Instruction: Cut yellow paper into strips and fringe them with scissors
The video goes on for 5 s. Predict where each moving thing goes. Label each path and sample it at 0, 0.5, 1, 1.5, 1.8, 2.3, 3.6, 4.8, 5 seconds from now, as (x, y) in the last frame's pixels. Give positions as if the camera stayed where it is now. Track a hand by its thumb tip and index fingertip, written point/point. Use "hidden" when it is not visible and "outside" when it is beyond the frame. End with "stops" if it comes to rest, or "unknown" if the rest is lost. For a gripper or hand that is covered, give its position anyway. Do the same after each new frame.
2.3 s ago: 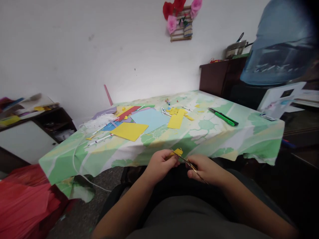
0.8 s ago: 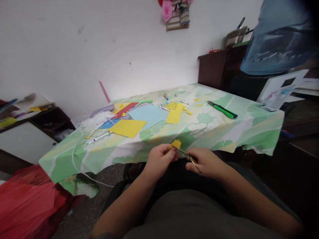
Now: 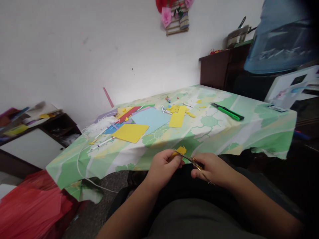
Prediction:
gold-handled scissors: (194, 163) (196, 160) (192, 165) (192, 166) (193, 165) (194, 162) (192, 165) (170, 115) (171, 116)
small fringed yellow paper strip: (181, 151) (179, 147) (180, 153) (179, 153) (178, 153) (179, 150) (180, 154) (157, 113) (158, 114)
left hand: (181, 156)/(183, 163) (181, 151)/(183, 158) (180, 157)/(182, 165) (179, 159)/(181, 167) (180, 159)/(181, 165) (181, 155)/(182, 161) (180, 158)/(182, 165) (158, 110)/(159, 113) (160, 112)/(161, 115)
right hand: (189, 173)/(197, 171) (190, 171)/(200, 168) (188, 177)/(194, 174) (186, 177)/(196, 174) (186, 175)/(198, 173) (188, 170)/(197, 170) (186, 174)/(190, 171) (168, 118)/(176, 118) (169, 121)/(177, 120)

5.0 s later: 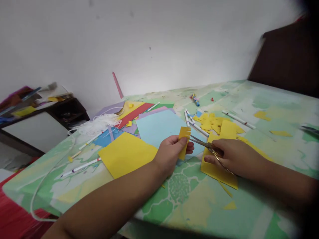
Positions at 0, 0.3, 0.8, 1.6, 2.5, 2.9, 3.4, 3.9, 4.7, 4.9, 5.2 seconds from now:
small fringed yellow paper strip: (184, 139) (190, 143) (193, 146) (192, 145) (192, 141) (196, 139) (198, 140) (195, 141) (193, 142) (195, 142) (196, 143)
left hand: (189, 138)/(189, 142) (195, 143)/(196, 147) (196, 144)/(197, 150) (196, 144)/(196, 150) (195, 145)/(196, 148) (197, 144)/(199, 150) (199, 146)/(201, 153) (198, 147)/(199, 150) (197, 146)/(197, 150) (197, 147)/(198, 152) (199, 147)/(200, 155)
right hand: (204, 158)/(221, 158) (204, 161)/(220, 160) (205, 161)/(220, 160) (202, 161)/(219, 161) (206, 157)/(223, 158) (204, 160)/(220, 160) (206, 162)/(220, 162) (205, 162)/(222, 162) stops

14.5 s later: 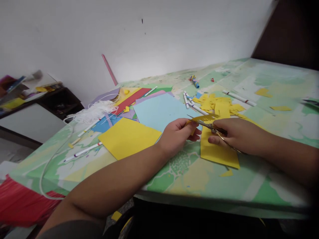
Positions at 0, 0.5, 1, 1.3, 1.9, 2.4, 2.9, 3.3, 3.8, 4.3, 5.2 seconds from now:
small fringed yellow paper strip: (201, 119) (200, 110) (201, 111) (201, 111) (201, 112) (199, 110) (202, 111) (201, 110) (201, 111) (201, 108) (203, 117)

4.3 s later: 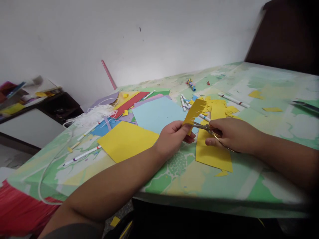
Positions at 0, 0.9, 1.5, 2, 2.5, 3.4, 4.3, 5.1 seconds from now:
gold-handled scissors: (208, 128) (208, 129) (207, 129) (206, 129) (207, 130) (208, 130) (206, 127) (212, 121)
small fringed yellow paper strip: (195, 112) (197, 119) (194, 115) (199, 117) (195, 120) (195, 127) (189, 137) (182, 129)
right hand: (203, 141)/(217, 137) (203, 141)/(217, 138) (203, 141)/(217, 138) (202, 141)/(217, 139) (203, 140)/(218, 139) (203, 141)/(217, 139) (208, 132)/(218, 128) (208, 129)/(222, 131)

